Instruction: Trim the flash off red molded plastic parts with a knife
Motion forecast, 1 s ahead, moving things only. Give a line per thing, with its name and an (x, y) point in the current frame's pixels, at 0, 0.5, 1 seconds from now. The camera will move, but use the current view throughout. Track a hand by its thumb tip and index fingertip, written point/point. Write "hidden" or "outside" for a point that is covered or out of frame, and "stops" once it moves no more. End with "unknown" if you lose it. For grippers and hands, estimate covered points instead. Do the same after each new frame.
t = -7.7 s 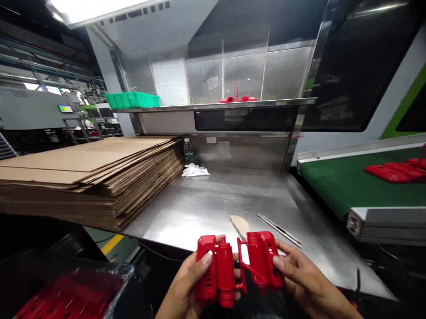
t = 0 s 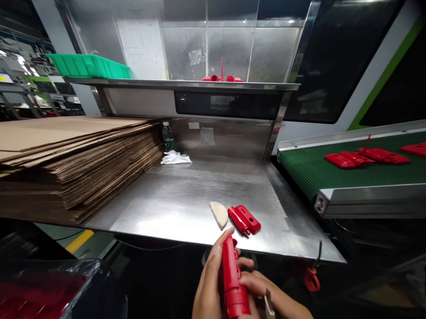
red molded plastic housing: (233, 279) (228, 278) (200, 258)
left hand: (217, 241)/(229, 230) (213, 252)/(214, 227) (176, 240)/(194, 224)

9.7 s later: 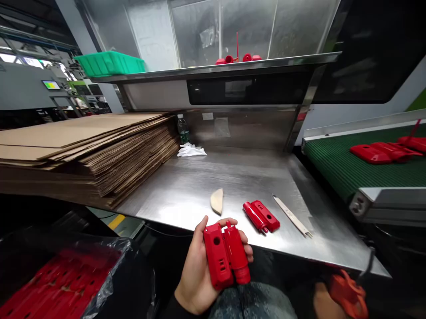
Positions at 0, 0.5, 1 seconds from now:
red molded plastic housing: (226, 254) (221, 257) (212, 264)
orange-handled cutters: (348, 294) (344, 293) (337, 292)
left hand: (212, 218)/(235, 225) (207, 220)/(228, 225) (189, 240)/(203, 225)

